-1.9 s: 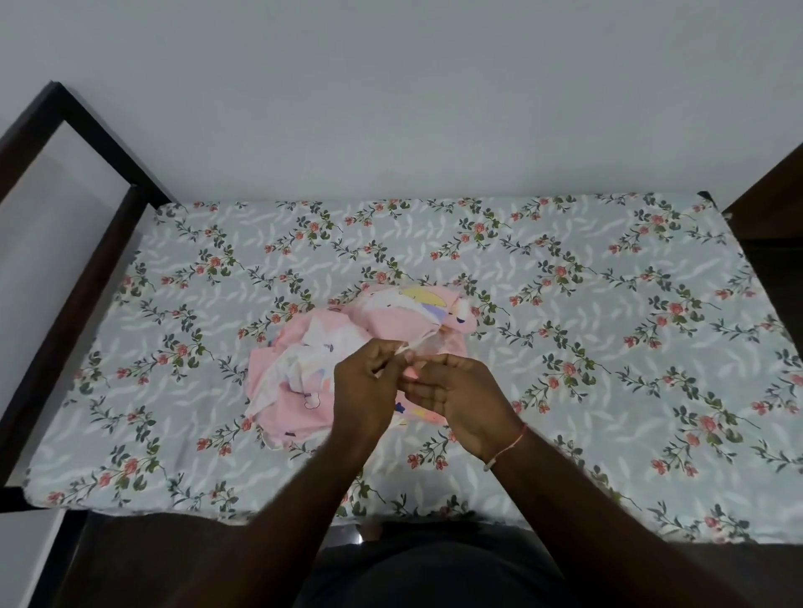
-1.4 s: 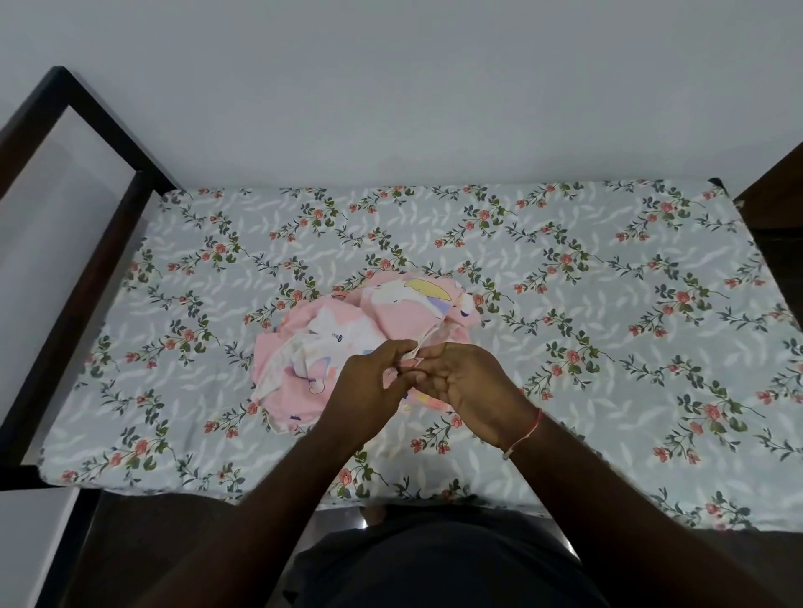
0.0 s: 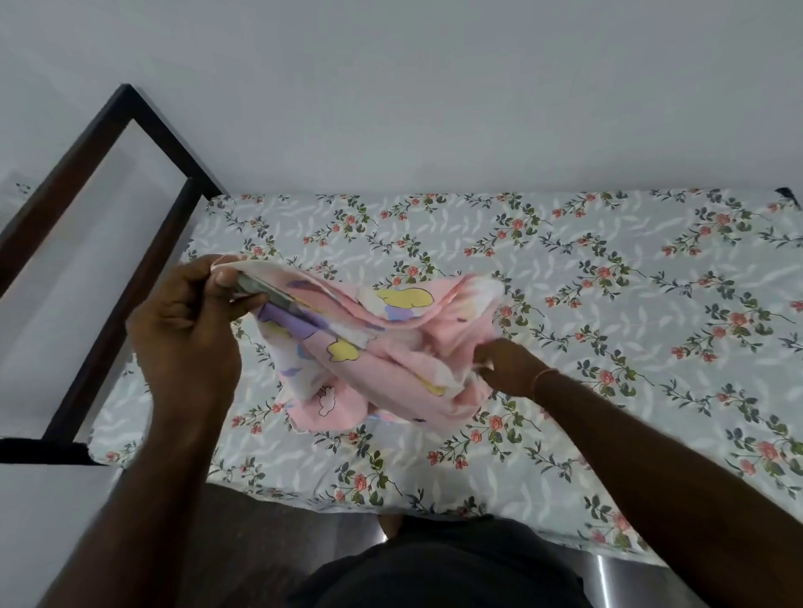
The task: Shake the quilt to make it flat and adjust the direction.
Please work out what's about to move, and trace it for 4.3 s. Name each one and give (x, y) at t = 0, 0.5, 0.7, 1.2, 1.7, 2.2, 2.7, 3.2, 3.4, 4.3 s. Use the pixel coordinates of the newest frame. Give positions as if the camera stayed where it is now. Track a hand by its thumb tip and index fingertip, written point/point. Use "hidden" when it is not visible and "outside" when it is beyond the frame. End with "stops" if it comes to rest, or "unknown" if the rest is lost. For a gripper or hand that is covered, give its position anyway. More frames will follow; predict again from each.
pink unicorn-print quilt: (376, 351) (378, 353) (381, 356) (377, 363) (377, 362) (378, 361) (359, 356) (358, 358) (361, 360) (367, 363)
left hand: (225, 261)/(239, 250) (251, 274)/(267, 267) (262, 291)/(275, 283) (244, 314)/(256, 304) (234, 301)/(248, 288) (246, 293)/(258, 283) (149, 288)/(165, 279) (141, 347)/(150, 339) (143, 345)/(156, 335) (144, 364)/(158, 353)
right hand: (482, 366)/(478, 366) (452, 362)/(457, 363) (444, 365)/(442, 360) (463, 390)/(466, 393) (474, 389)/(491, 394) (478, 404)/(479, 397) (507, 293)/(530, 304) (532, 241)/(548, 235) (547, 241)/(567, 238) (565, 242)/(560, 229)

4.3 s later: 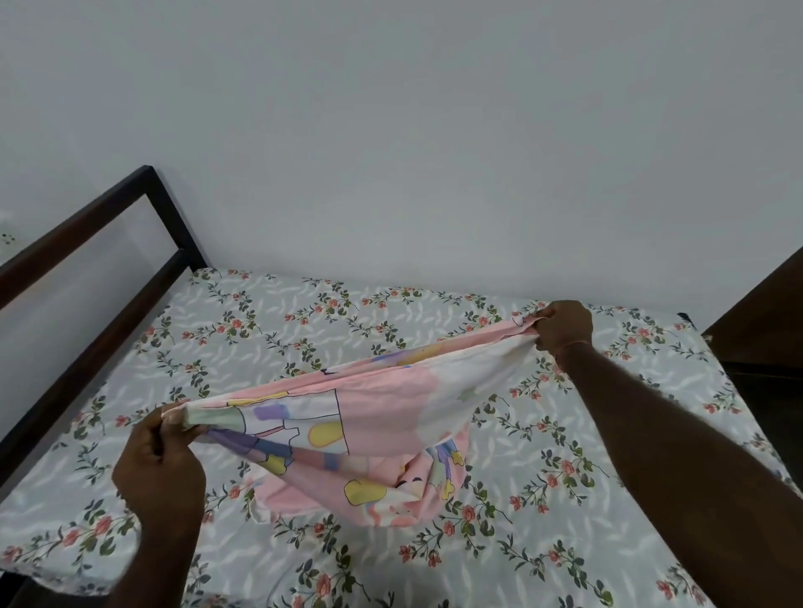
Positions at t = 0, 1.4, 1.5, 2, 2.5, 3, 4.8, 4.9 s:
pink unicorn-print quilt: (374, 429) (343, 331) (339, 317) (327, 67) outside outside outside outside
right hand: (537, 335)/(532, 325) (550, 262)/(596, 251) (559, 233)/(603, 228) outside unknown

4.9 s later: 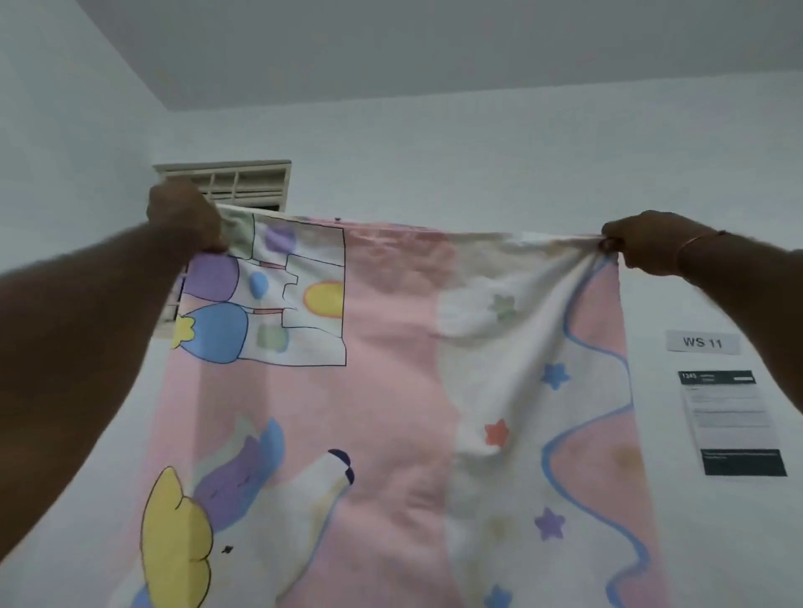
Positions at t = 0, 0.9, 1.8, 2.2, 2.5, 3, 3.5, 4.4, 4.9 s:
pink unicorn-print quilt: (395, 426) (385, 432) (400, 495) outside outside outside outside outside outside
left hand: (229, 242)/(203, 229) (200, 234)/(188, 232) unknown
right hand: (634, 253)/(618, 255) (592, 244)/(602, 261) (578, 305)/(584, 309) (602, 564)/(607, 578) outside outside outside outside outside

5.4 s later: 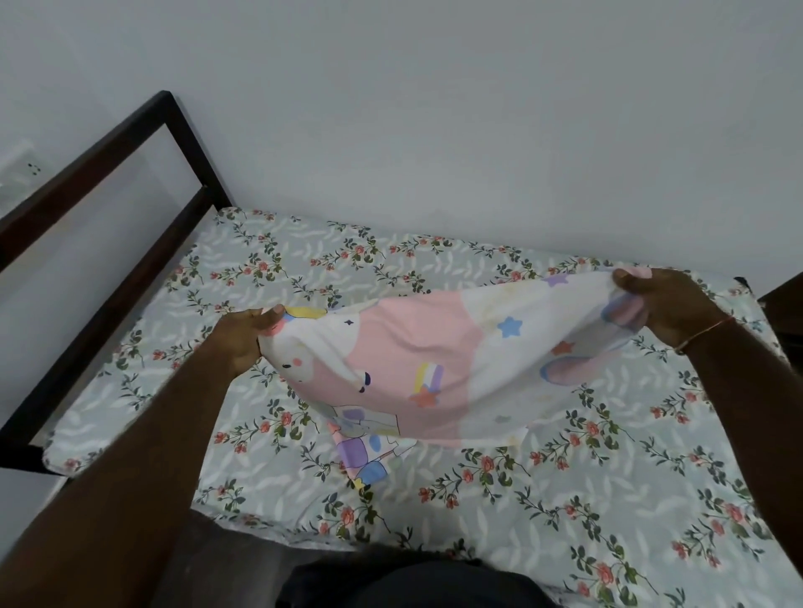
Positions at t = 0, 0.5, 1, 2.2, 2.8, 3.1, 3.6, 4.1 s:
pink unicorn-print quilt: (433, 370) (432, 356) (445, 369) (433, 353) (441, 349) (441, 347) (453, 284) (495, 38)
left hand: (281, 309)/(287, 318) (258, 289)/(273, 298) (294, 330)/(306, 332) (273, 289)/(289, 286) (272, 263)/(286, 268) (280, 244)/(291, 247) (226, 53)/(248, 54) outside
right hand: (617, 275)/(604, 277) (631, 250)/(626, 255) (620, 255)/(620, 261) (642, 259)/(638, 280) (667, 258)/(665, 269) (641, 266)/(642, 282) (779, 76)/(727, 109) outside

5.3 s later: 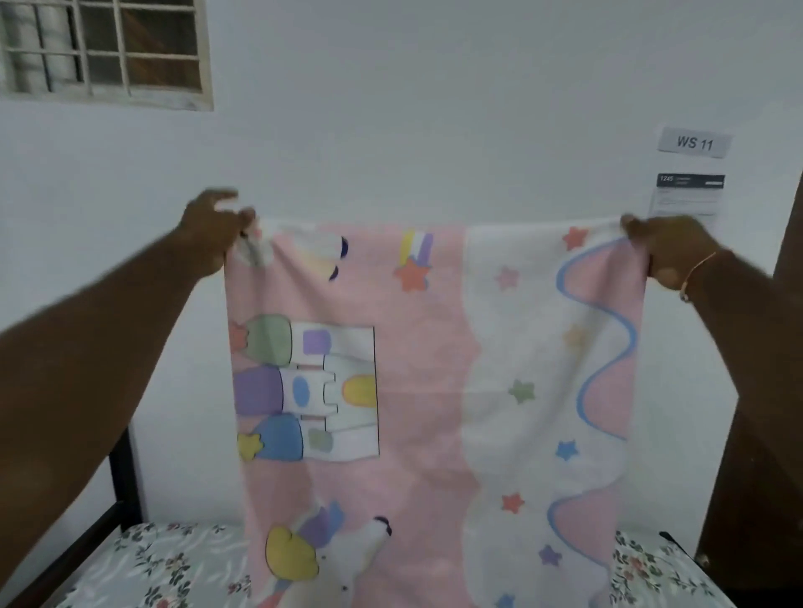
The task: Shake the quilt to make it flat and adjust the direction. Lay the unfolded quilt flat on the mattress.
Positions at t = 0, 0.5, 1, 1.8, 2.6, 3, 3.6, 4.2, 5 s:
pink unicorn-print quilt: (433, 420) (480, 476) (772, 600) hidden hidden hidden (765, 563) (735, 539) (721, 489)
left hand: (252, 220)/(250, 205) (326, 259)/(336, 255) (519, 301)/(527, 296) unknown

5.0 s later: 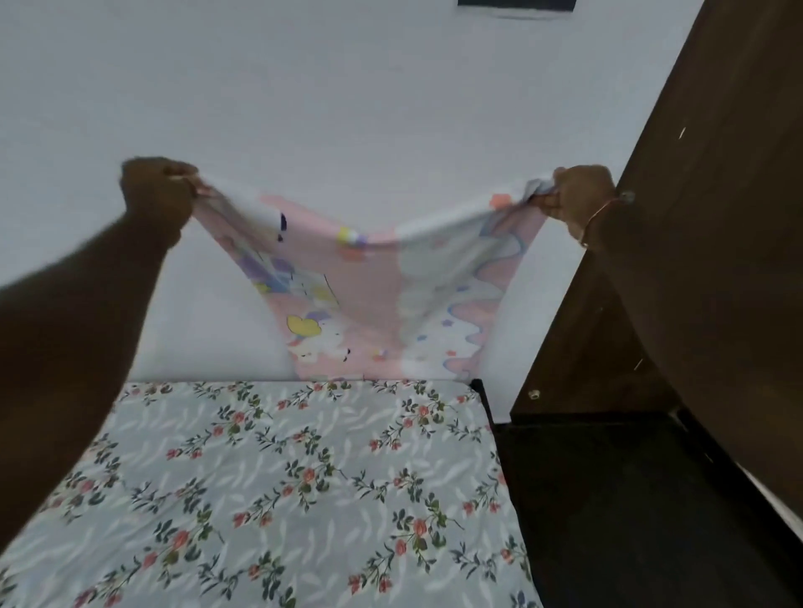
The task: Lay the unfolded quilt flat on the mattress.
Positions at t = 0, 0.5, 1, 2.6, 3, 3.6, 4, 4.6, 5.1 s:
pink unicorn-print quilt: (375, 378) (377, 338) (368, 515) outside outside outside outside outside outside

